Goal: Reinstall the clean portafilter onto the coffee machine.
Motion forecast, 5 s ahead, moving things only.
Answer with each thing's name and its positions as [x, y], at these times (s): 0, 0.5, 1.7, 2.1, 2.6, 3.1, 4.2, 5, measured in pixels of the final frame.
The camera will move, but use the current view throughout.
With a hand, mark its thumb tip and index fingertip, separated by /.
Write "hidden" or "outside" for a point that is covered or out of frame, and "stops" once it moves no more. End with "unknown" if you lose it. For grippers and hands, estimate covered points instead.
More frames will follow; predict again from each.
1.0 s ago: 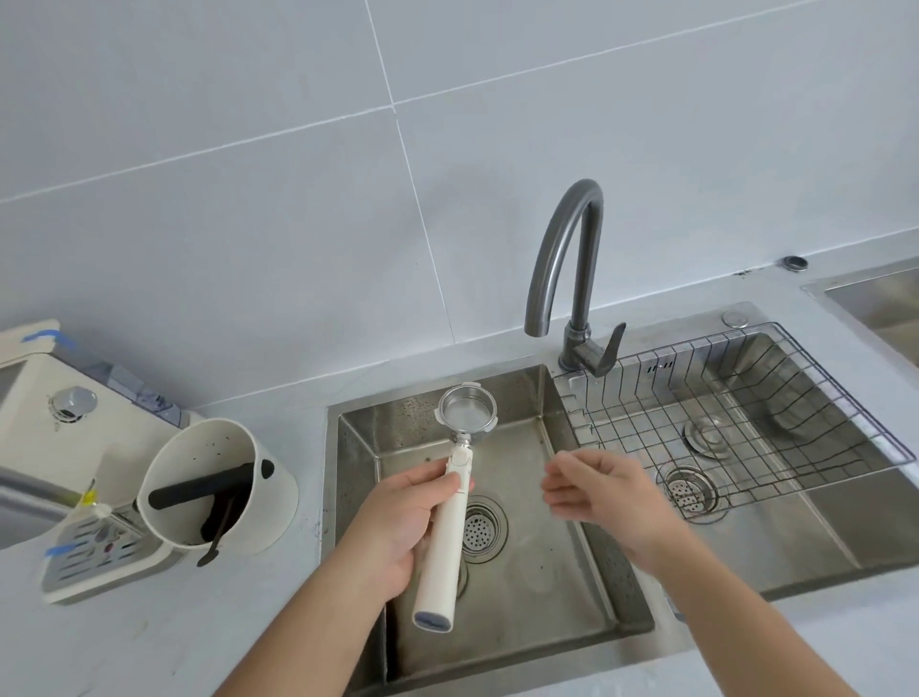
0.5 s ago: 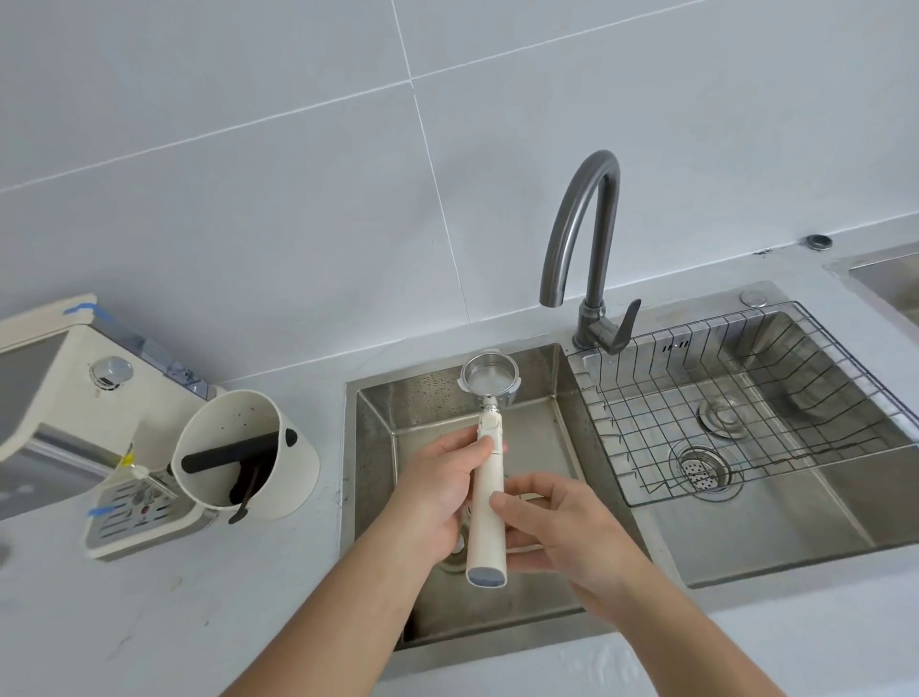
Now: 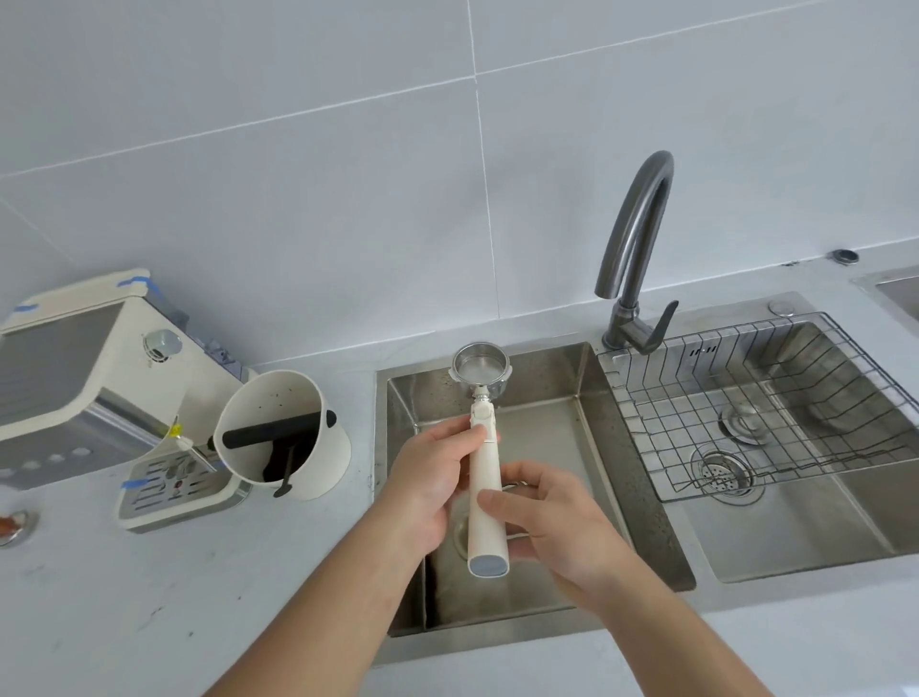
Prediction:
portafilter with cream handle: [484, 453] [358, 478] [122, 609] [69, 621] [101, 560] [83, 538] [66, 501] [39, 495]
left hand: [486, 433]/[498, 423] [364, 457]/[376, 447] [125, 592]/[152, 570] [68, 598]/[86, 582] outside [19, 404]/[46, 371] [31, 396]/[58, 355] [30, 395]/[53, 355]
right hand: [476, 498]/[476, 484] [329, 532]/[345, 512] [68, 689]/[114, 647] outside/[61, 645] [66, 616]/[98, 587] [50, 583]/[77, 558] [9, 531]/[54, 503] [4, 500]/[43, 479]

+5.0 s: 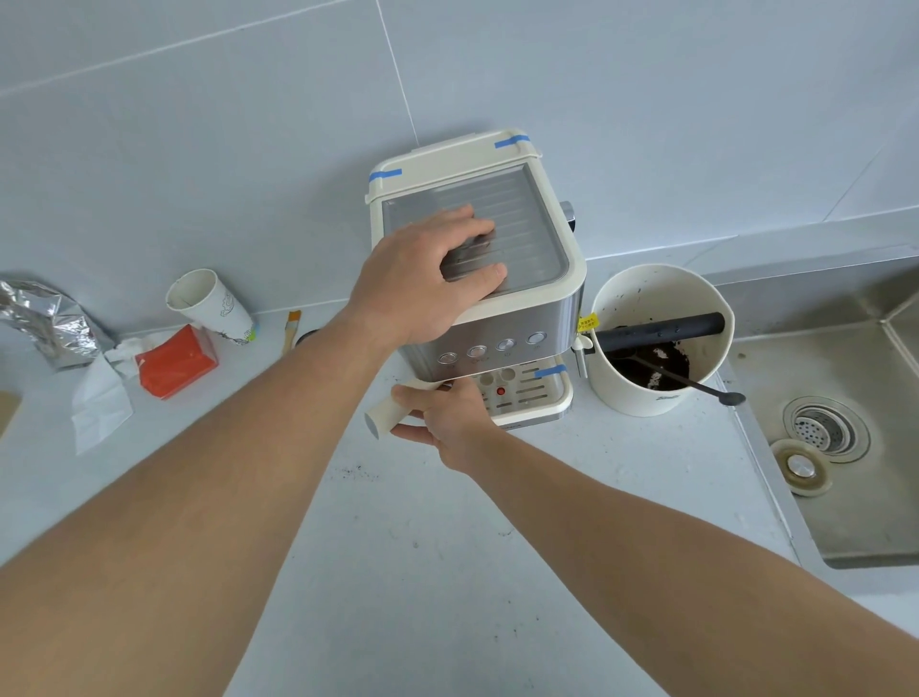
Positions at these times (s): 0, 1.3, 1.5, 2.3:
portafilter with cream handle: [414, 391] [478, 406] [491, 407] [498, 404]
right hand: [389, 394]/[408, 375] [449, 440]/[458, 417] [469, 451]/[474, 424] [510, 415]/[496, 412]

